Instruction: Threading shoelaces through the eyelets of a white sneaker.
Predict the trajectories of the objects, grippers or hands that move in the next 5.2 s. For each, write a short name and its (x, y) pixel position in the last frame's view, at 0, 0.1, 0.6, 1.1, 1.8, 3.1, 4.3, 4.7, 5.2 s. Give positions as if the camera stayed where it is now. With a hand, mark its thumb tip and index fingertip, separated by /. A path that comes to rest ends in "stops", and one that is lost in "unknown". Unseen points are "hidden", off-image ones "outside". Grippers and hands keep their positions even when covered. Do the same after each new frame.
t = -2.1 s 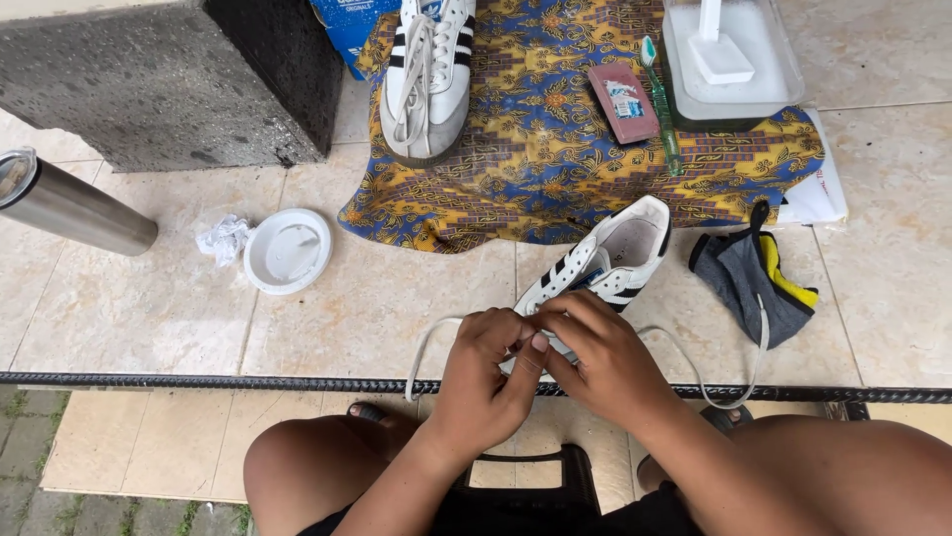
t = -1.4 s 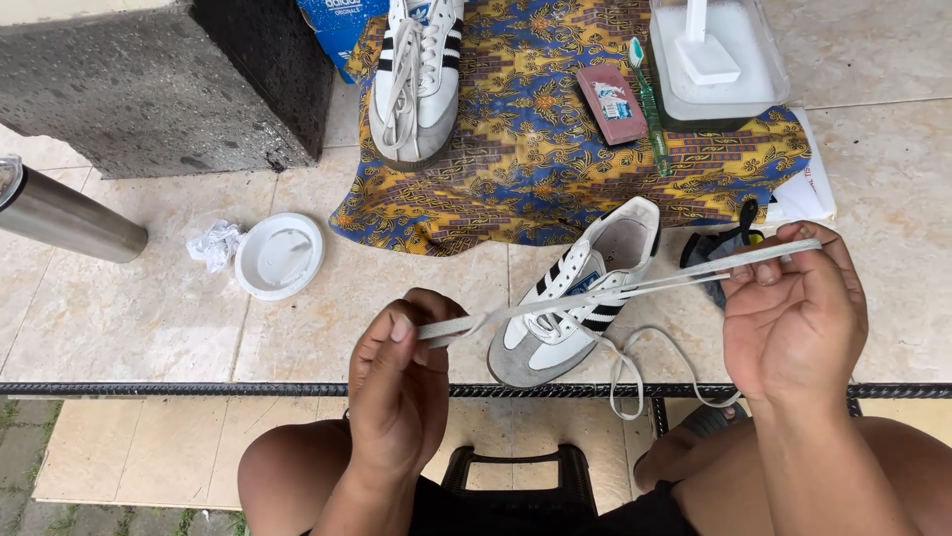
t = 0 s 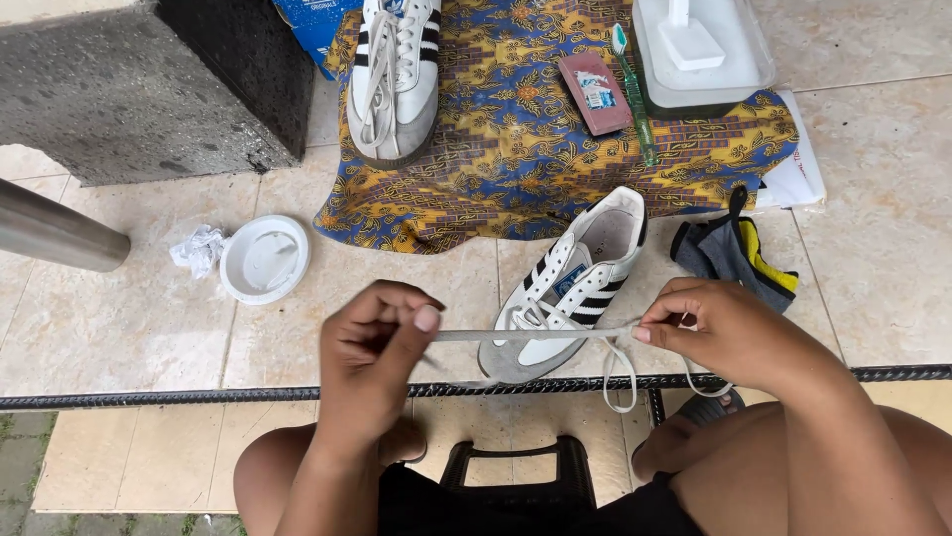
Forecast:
white flat shoelace: (538, 332) (535, 331) (551, 316) (560, 316) (552, 322) (550, 323) (553, 324) (560, 317) (538, 312)
left hand: (439, 314)/(441, 320) (399, 297)/(408, 300) (528, 322)/(535, 305) (550, 335)/(542, 310) (550, 335)/(546, 311) (543, 308)/(551, 308) (548, 319)/(556, 322) (541, 313)/(550, 316) (513, 277)/(521, 285)
right hand: (637, 333)/(638, 339) (622, 333)/(623, 336) (587, 319)/(582, 313) (595, 315)/(585, 312) (570, 327)/(572, 338) (563, 326)/(556, 291) (571, 333)/(564, 301) (573, 339)/(570, 302) (571, 345)/(566, 300)

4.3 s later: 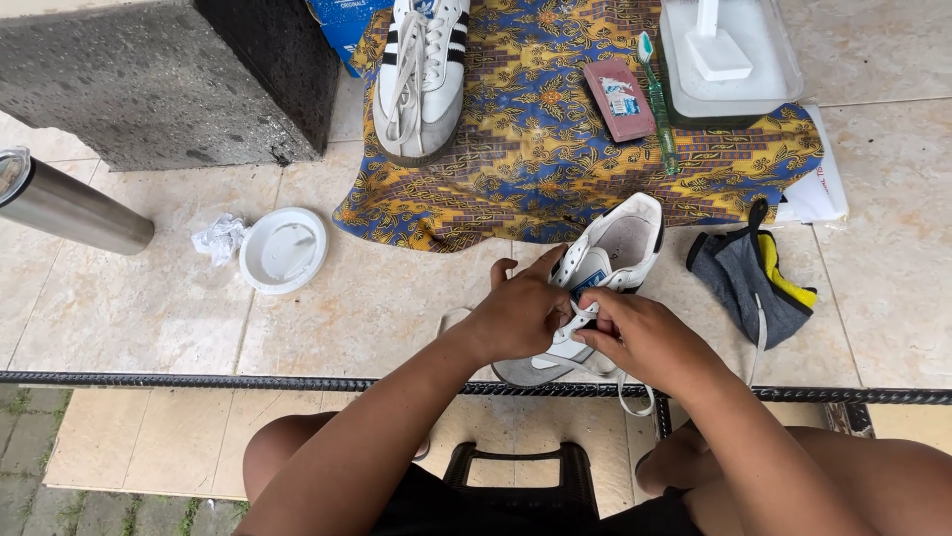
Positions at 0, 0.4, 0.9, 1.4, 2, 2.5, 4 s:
white flat shoelace: (567, 328) (574, 321) (553, 314) (557, 314) (537, 301) (557, 314) (553, 308)
left hand: (561, 322)/(569, 326) (555, 315)/(564, 319) (529, 279)/(537, 286) (557, 296)/(550, 298) (406, 183)/(391, 185) (554, 310)/(550, 314) (469, 234)/(467, 230)
right hand: (584, 337)/(579, 305) (586, 343)/(585, 306) (584, 349)/(580, 304) (581, 346)/(577, 305) (597, 309)/(577, 306) (590, 311)/(569, 297) (605, 316)/(582, 313)

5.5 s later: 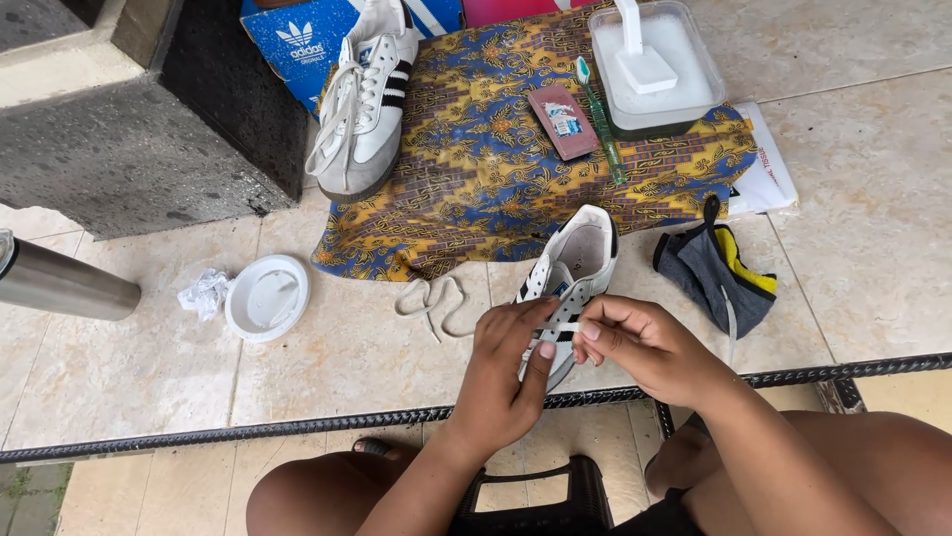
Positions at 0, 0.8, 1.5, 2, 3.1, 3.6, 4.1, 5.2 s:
white flat shoelace: (559, 326) (606, 334) (524, 331) (513, 325) (552, 315) (546, 328) (545, 324) (515, 311)
left hand: (546, 344)/(555, 314) (594, 351)/(597, 321) (273, 340)/(289, 369) (296, 293)/(294, 320) (545, 341)/(543, 329) (547, 340)/(545, 339) (540, 339)/(553, 338) (416, 258)/(427, 268)
right hand: (584, 327)/(589, 352) (633, 327)/(623, 353) (673, 322)/(686, 355) (714, 314)/(733, 371) (572, 332)/(568, 326) (576, 348)/(576, 352) (555, 342)/(562, 302) (571, 355)/(570, 319)

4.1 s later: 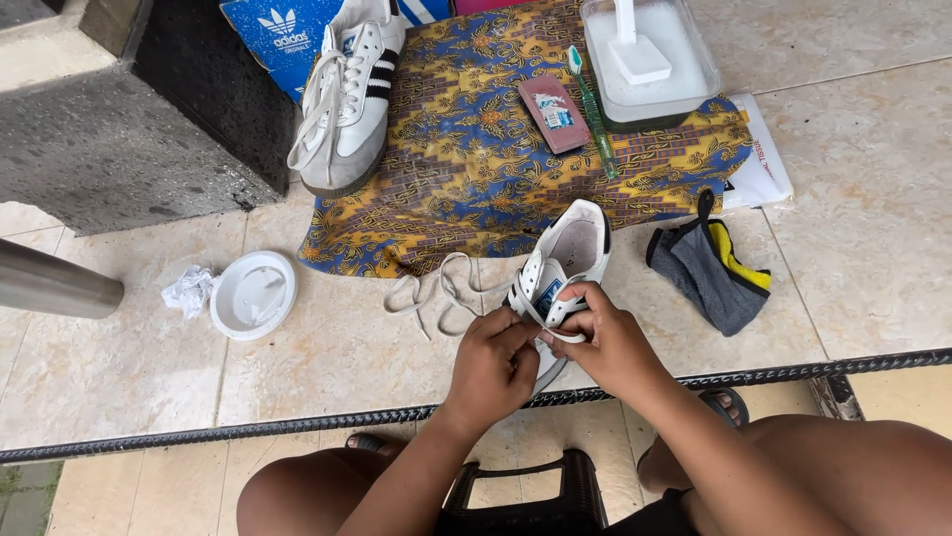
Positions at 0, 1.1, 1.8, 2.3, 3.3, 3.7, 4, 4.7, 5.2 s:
white flat shoelace: (537, 322) (505, 309) (477, 314) (526, 326) (491, 313) (531, 332) (513, 319) (532, 333) (535, 331)
left hand: (531, 337)/(545, 336) (403, 255)/(414, 265) (249, 227)/(256, 231) (522, 332)/(531, 314) (405, 291)/(394, 276) (526, 324)/(522, 325) (486, 299)/(481, 306) (543, 306)/(559, 296) (537, 311)/(540, 313)
right hand: (547, 340)/(555, 299) (563, 353)/(563, 317) (560, 348)/(575, 314) (556, 352)/(568, 313) (561, 350)/(570, 314) (558, 350)/(568, 313) (558, 347)/(569, 312) (560, 348)/(563, 314) (556, 345)/(557, 312)

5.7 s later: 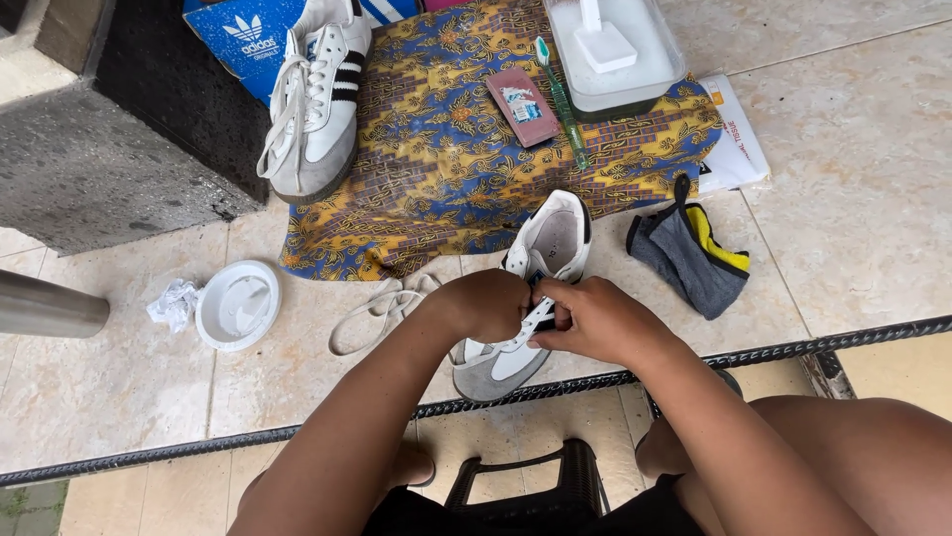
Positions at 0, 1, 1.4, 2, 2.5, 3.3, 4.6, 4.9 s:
white flat shoelace: (516, 328) (458, 280) (568, 272) (505, 321) (481, 315) (471, 305) (485, 313) (488, 322)
left hand: (512, 316)/(513, 326) (391, 157)/(426, 159) (520, 268)/(530, 246) (436, 327)/(432, 301) (397, 289)/(404, 293) (432, 271)/(410, 231) (411, 265)/(412, 252) (414, 270)/(415, 270)
right hand: (537, 339)/(536, 303) (522, 345)/(521, 298) (577, 268)/(577, 270) (591, 260)/(577, 211) (512, 317)/(504, 299) (495, 311)/(486, 310) (530, 354)/(525, 348) (554, 382)/(532, 376)

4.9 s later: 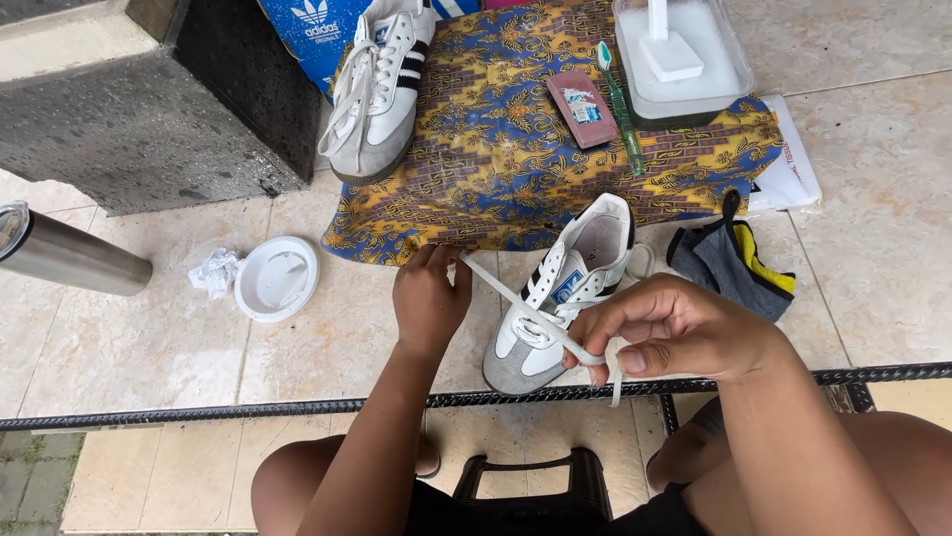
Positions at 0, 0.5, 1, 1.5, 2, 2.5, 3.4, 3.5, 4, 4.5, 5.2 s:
white flat shoelace: (535, 316) (526, 315) (527, 319) (533, 324) (531, 330) (532, 328) (535, 331) (535, 333) (554, 319) (551, 321) (578, 315)
left hand: (457, 260)/(458, 260) (518, 278)/(514, 284) (529, 285)/(518, 265) (527, 282)/(525, 272) (522, 294)/(519, 287) (527, 296)/(526, 291) (530, 305)/(525, 291) (531, 304)/(527, 291) (528, 306)/(528, 292) stops
right hand: (615, 376)/(590, 369) (545, 310)/(538, 280) (539, 299)/(530, 300) (548, 297)/(544, 291) (555, 297)/(554, 290) (554, 305)/(552, 294) (542, 309)/(540, 300) (542, 308)/(540, 303) (596, 307)/(601, 319) (576, 311)/(575, 293) (679, 327)/(689, 342)

